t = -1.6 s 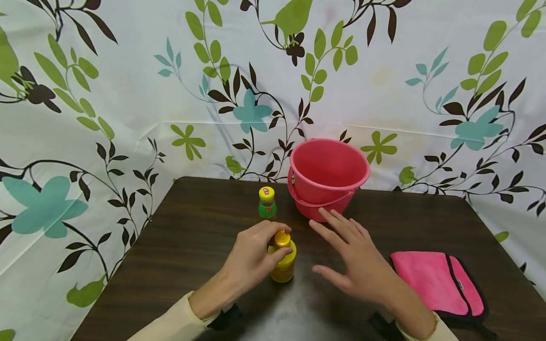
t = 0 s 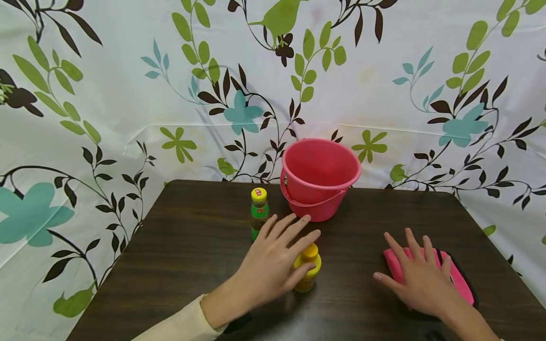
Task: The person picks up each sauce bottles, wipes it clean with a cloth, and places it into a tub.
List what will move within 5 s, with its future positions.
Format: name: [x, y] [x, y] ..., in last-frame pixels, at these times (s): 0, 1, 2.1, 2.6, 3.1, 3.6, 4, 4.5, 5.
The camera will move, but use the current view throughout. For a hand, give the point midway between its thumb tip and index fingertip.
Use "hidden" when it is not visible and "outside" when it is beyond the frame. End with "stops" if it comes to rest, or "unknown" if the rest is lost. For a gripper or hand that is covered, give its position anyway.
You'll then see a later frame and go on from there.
pink cloth with black trim: [437, 273] [430, 271] [398, 248] [358, 244] [319, 250] [310, 246] [307, 255] [314, 263] [316, 267]
right hand: [370, 254] [385, 258] [405, 229] [379, 228] [326, 240] [308, 234] [304, 236] [306, 241] [309, 246]

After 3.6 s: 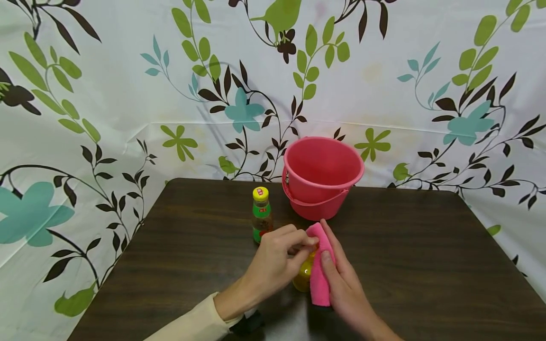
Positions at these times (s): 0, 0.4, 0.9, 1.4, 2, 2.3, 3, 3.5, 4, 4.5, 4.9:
pink cloth with black trim: [320, 264] [317, 264] [320, 267] [322, 270] [322, 278] [322, 278] [324, 269] [328, 257] [319, 263] stops
right hand: [310, 234] [306, 236] [308, 241] [311, 246] [313, 254] [313, 255] [316, 243] [321, 232] [308, 236] [304, 236] [307, 239]

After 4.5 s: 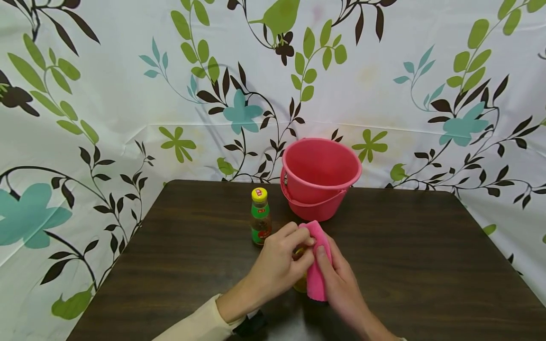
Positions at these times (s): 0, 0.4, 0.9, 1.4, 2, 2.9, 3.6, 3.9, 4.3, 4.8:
pink cloth with black trim: [315, 261] [317, 263] [318, 266] [319, 269] [321, 276] [320, 278] [322, 274] [323, 266] [328, 253] [336, 246]
right hand: [303, 236] [306, 239] [307, 245] [308, 246] [312, 254] [311, 258] [312, 254] [313, 249] [323, 237] [337, 228]

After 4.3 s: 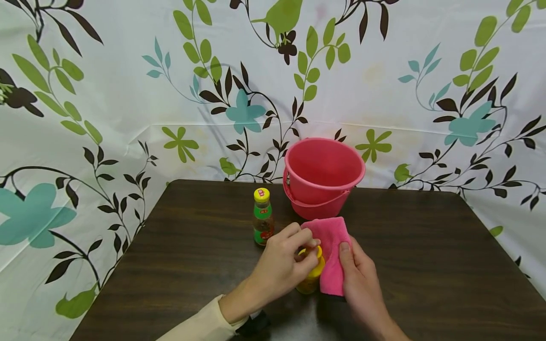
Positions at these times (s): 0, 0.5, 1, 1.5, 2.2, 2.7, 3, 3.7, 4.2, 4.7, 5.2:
pink cloth with black trim: [331, 254] [339, 247] [337, 261] [325, 271] [319, 271] [321, 275] [322, 277] [325, 281] [326, 282] [324, 282] [326, 272]
right hand: [325, 238] [340, 230] [332, 244] [317, 250] [307, 242] [309, 248] [311, 248] [317, 256] [318, 260] [314, 261] [313, 253]

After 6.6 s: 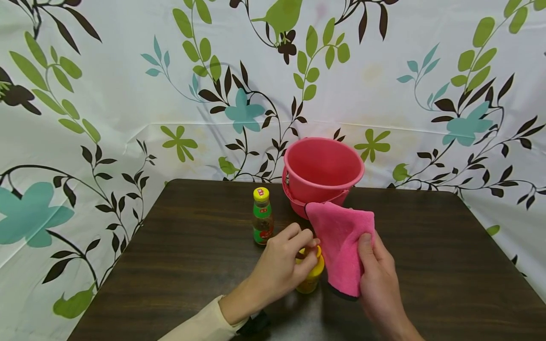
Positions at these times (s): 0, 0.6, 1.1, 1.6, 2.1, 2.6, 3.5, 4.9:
pink cloth with black trim: [343, 244] [342, 270] [322, 272] [319, 272] [322, 276] [325, 282] [325, 283] [348, 244]
right hand: [343, 228] [334, 249] [309, 240] [307, 241] [311, 246] [315, 259] [313, 261] [348, 227]

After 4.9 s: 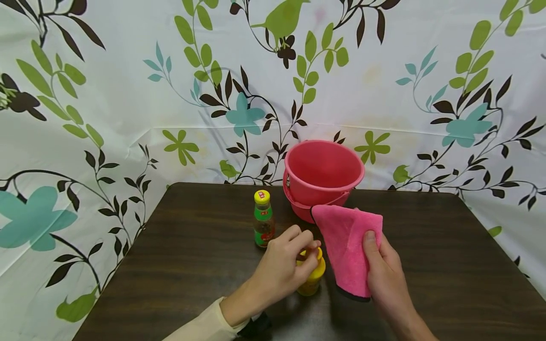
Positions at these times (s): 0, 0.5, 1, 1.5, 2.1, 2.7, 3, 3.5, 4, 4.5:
pink cloth with black trim: [349, 245] [342, 258] [334, 264] [329, 267] [322, 269] [321, 269] [322, 275] [324, 278] [326, 284] [327, 285]
right hand: [349, 228] [336, 230] [324, 235] [317, 239] [308, 241] [308, 243] [310, 252] [314, 256] [316, 269] [315, 264]

